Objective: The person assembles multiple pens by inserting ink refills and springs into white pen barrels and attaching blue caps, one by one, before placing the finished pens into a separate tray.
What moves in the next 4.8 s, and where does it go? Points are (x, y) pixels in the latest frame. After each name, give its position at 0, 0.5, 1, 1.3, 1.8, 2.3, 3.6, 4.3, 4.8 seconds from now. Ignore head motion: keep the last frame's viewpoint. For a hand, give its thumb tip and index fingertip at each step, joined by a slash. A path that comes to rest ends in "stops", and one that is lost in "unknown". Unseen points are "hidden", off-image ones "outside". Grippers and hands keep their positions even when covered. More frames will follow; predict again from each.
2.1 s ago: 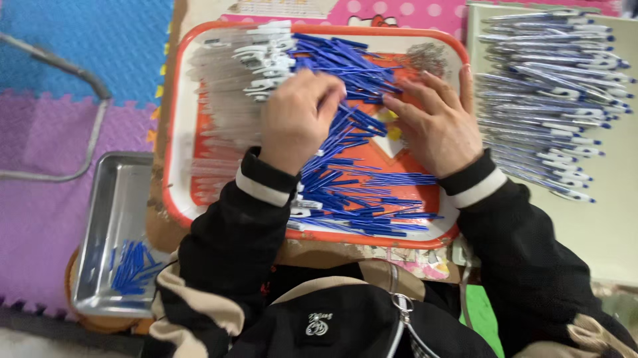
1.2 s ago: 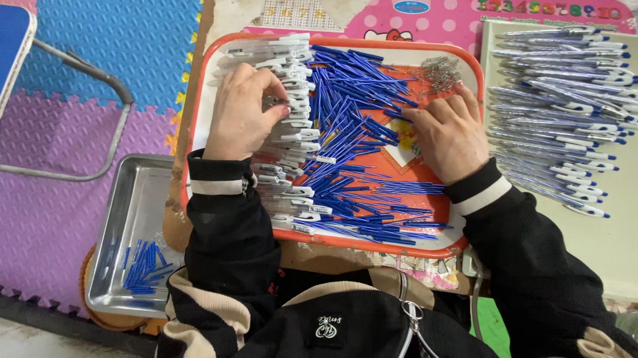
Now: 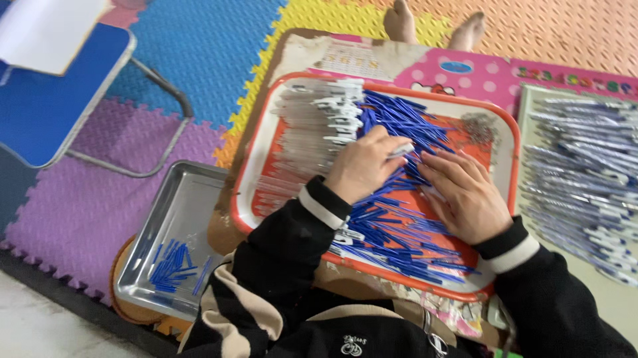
clear pen barrel with white clip: (395, 152) (403, 162) (399, 156) (407, 172) (406, 171) (415, 158) (433, 165) stops
thin blue ink refill: hidden hidden hidden hidden (473, 175) (502, 163) (473, 163) hidden hidden
left hand: (404, 161)/(409, 143) (410, 166)/(414, 154) (404, 157)/(409, 148) (424, 176)/(430, 166) (426, 176)/(419, 170) (412, 165)/(427, 138) (421, 167)/(444, 152) (422, 168)/(438, 151) (421, 173)/(437, 155)
right hand: (425, 197)/(419, 169) (422, 202)/(412, 173) (418, 206)/(413, 168) (434, 193)/(442, 148) (477, 174)/(482, 177) (510, 160)/(522, 161) (501, 159)/(491, 154) (457, 188)/(467, 182) (468, 163)/(477, 156)

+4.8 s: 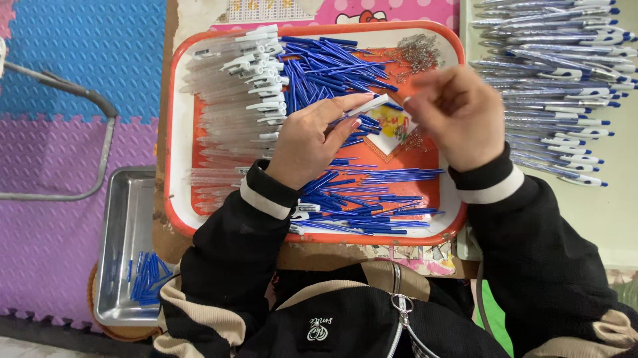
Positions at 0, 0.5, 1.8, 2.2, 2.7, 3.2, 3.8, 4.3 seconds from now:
thin blue ink refill: hidden hidden hidden hidden (392, 117) (391, 116) (439, 147) (439, 135)
left hand: (355, 121)/(368, 95) (349, 109)/(367, 98) (353, 109)/(361, 92) (361, 115)/(368, 99) (352, 112)/(358, 91) (352, 112)/(358, 93) (350, 111)/(356, 92) (346, 111)/(356, 94)
right hand: (407, 96)/(415, 85) (414, 90)/(420, 83) (407, 96)/(411, 89) (404, 102)/(409, 94) (409, 111)/(415, 106) (403, 119)/(408, 115) (418, 104)/(419, 97) (441, 98)/(453, 102)

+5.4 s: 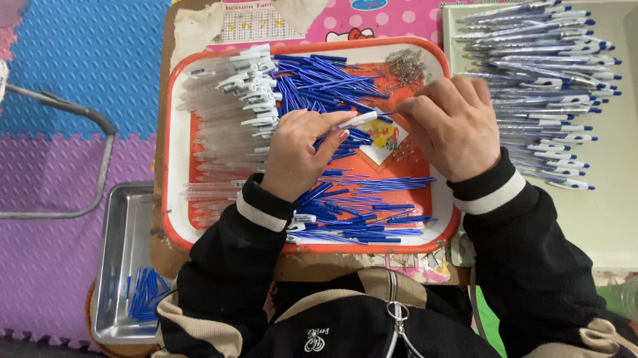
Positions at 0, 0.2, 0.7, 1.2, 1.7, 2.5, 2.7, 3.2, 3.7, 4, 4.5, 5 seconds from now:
clear pen barrel with white clip: (352, 121) (356, 125) (345, 118) (329, 111) (354, 124) (353, 126) (350, 124) (354, 128) (362, 119) stops
blue pen cap plunger: hidden hidden hidden (372, 113) (410, 96) (405, 102) (395, 105) (388, 114) (410, 100) (411, 101) (406, 105) (404, 103)
left hand: (347, 131)/(353, 117) (351, 134)/(358, 119) (346, 129)/(350, 108) (331, 121)/(337, 100) (349, 134)/(357, 114) (350, 134)/(359, 116) (350, 135)/(359, 117) (353, 140)/(363, 121) (350, 139)/(359, 117) stops
right hand: (407, 108)/(404, 109) (401, 97)/(398, 108) (408, 102)/(405, 68) (391, 113)/(396, 117) (402, 107)/(423, 72) (407, 103)/(424, 87) (409, 102)/(410, 94) (389, 115)/(386, 108) (413, 99)/(407, 93) (413, 99)/(413, 100) (405, 105)/(405, 102) (405, 103)/(402, 99)

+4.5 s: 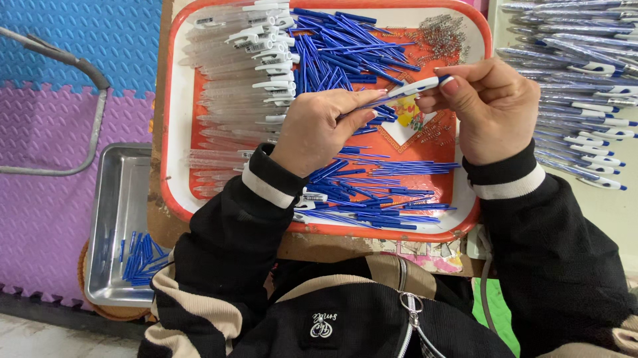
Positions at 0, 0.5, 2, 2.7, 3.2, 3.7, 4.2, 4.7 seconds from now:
clear pen barrel with white clip: (393, 95) (393, 95) (610, 61) stops
clear pen barrel with white clip: hidden hidden (319, 84) (322, 115) (353, 105) (359, 110) (372, 125) (374, 131)
thin blue ink refill: hidden hidden hidden (400, 116) (431, 102) (455, 92) (459, 106) (427, 130)
left hand: (373, 115)/(380, 92) (375, 116)/(383, 94) (335, 80)/(327, 91) (341, 119)/(338, 112) (358, 110)/(357, 101) (362, 116)/(361, 106) (376, 129)/(380, 121) (377, 135)/(383, 124)
right hand: (445, 79)/(443, 76) (445, 77)/(440, 73) (381, 130)/(375, 116) (398, 117)/(392, 112) (591, 41)/(563, 19) (451, 101)/(462, 98) (410, 112)/(413, 108) (391, 131)/(390, 118)

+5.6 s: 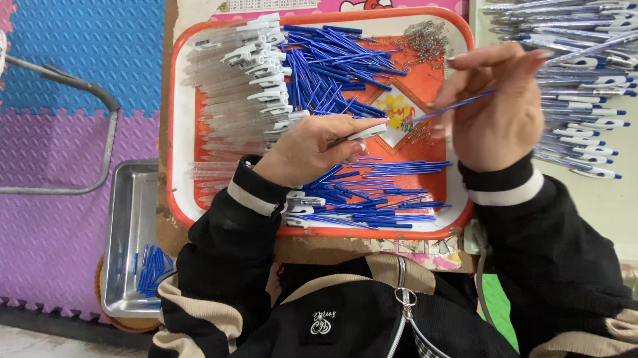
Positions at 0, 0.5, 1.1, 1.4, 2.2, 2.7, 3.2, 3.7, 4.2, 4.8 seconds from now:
clear pen barrel with white clip: (363, 133) (364, 133) (330, 92) (334, 98) (346, 115) (354, 120) (356, 123) stops
thin blue ink refill: (454, 105) (429, 115) hidden hidden hidden hidden hidden hidden hidden hidden
blue pen cap plunger: hidden hidden hidden (350, 135) (388, 103) (397, 103) (393, 109) (391, 112) (389, 114) (385, 116)
left hand: (363, 145)/(382, 118) (363, 146)/(384, 120) (334, 107)/(346, 75) (337, 112)/(349, 80) (346, 124)/(365, 96) (351, 131)/(372, 104) (354, 134)/(378, 107) (360, 140)/(380, 112) stops
right hand: (542, 57)/(458, 66) (443, 98)/(395, 83) (356, 145)/(356, 130) (367, 133)/(367, 134) (409, 99)/(404, 94) (414, 93)/(412, 89) (409, 97)/(413, 107) (402, 100)/(406, 111) (399, 101)/(407, 114) (394, 106)/(401, 113)

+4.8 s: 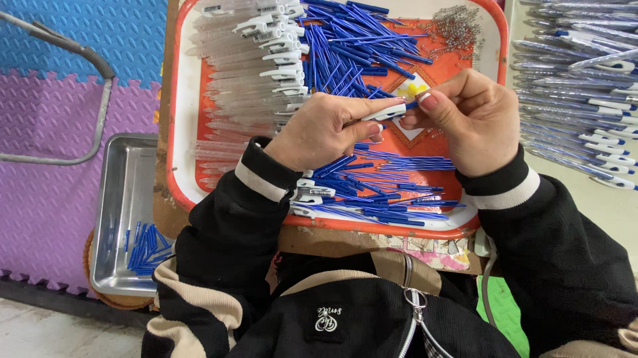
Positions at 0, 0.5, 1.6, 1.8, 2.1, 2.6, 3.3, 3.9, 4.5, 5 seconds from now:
clear pen barrel with white clip: (379, 114) (394, 99) (392, 102) (393, 101) (393, 102) (393, 109) (454, 71) hidden hidden hidden
blue pen cap plunger: (412, 105) (445, 85) (436, 92) (438, 90) (437, 92) (438, 99) hidden hidden hidden hidden
left hand: (382, 129)/(405, 100) (374, 114)/(394, 91) (377, 114)/(395, 96) (377, 115)/(393, 97) (375, 117)/(393, 96) (377, 120)/(397, 103) (375, 105)/(392, 84) (371, 102)/(388, 83) (365, 84)/(379, 70) (350, 148)/(336, 135)
right hand: (423, 95)/(428, 103) (468, 67)/(474, 81) (441, 81)/(443, 97) (445, 81)/(444, 95) (442, 84)/(437, 88) (434, 96)/(431, 91) (548, 37)/(544, 48) outside (609, 15)/outside (494, 53)/(499, 34)

